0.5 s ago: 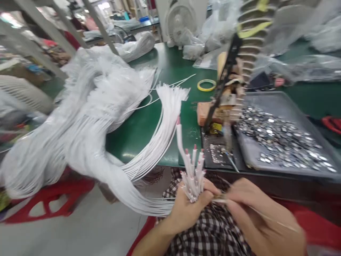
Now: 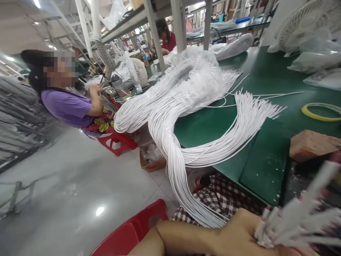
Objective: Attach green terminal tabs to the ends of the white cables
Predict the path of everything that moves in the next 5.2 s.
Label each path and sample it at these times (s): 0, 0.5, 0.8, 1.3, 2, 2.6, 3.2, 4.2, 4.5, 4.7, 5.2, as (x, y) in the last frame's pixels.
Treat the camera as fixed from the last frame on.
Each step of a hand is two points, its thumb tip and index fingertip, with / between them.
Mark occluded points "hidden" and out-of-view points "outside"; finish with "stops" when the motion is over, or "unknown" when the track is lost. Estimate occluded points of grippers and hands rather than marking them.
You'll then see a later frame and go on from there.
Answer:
small bunch of white cables: (282, 233) (297, 250) (267, 231) (273, 229) (279, 232) (263, 212) (274, 219) (267, 220) (267, 215) (278, 214) (289, 214)

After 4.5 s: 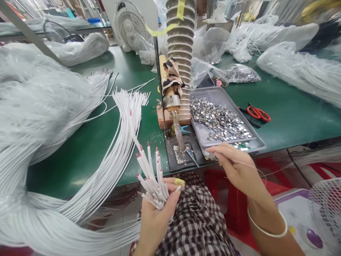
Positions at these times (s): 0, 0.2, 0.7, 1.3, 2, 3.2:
small bunch of white cables: (155, 191) (159, 182) (162, 177) (160, 172) (164, 165) (139, 182)
green terminal tab: (210, 155) (200, 174) (188, 173) (187, 169) (188, 164) hidden
thin solder wire: (240, 162) (228, 179) (215, 193) (223, 177) (223, 171) (220, 182)
left hand: (176, 186)/(178, 189) (178, 182)/(182, 190) (179, 176)/(183, 182) (177, 172)/(179, 178) (177, 166)/(179, 171) (160, 178)/(161, 186)
right hand: (216, 152)/(208, 152) (201, 167)/(200, 167) (188, 178)/(189, 176) (221, 172)/(209, 158) (203, 163)/(199, 159) (226, 183)/(205, 171)

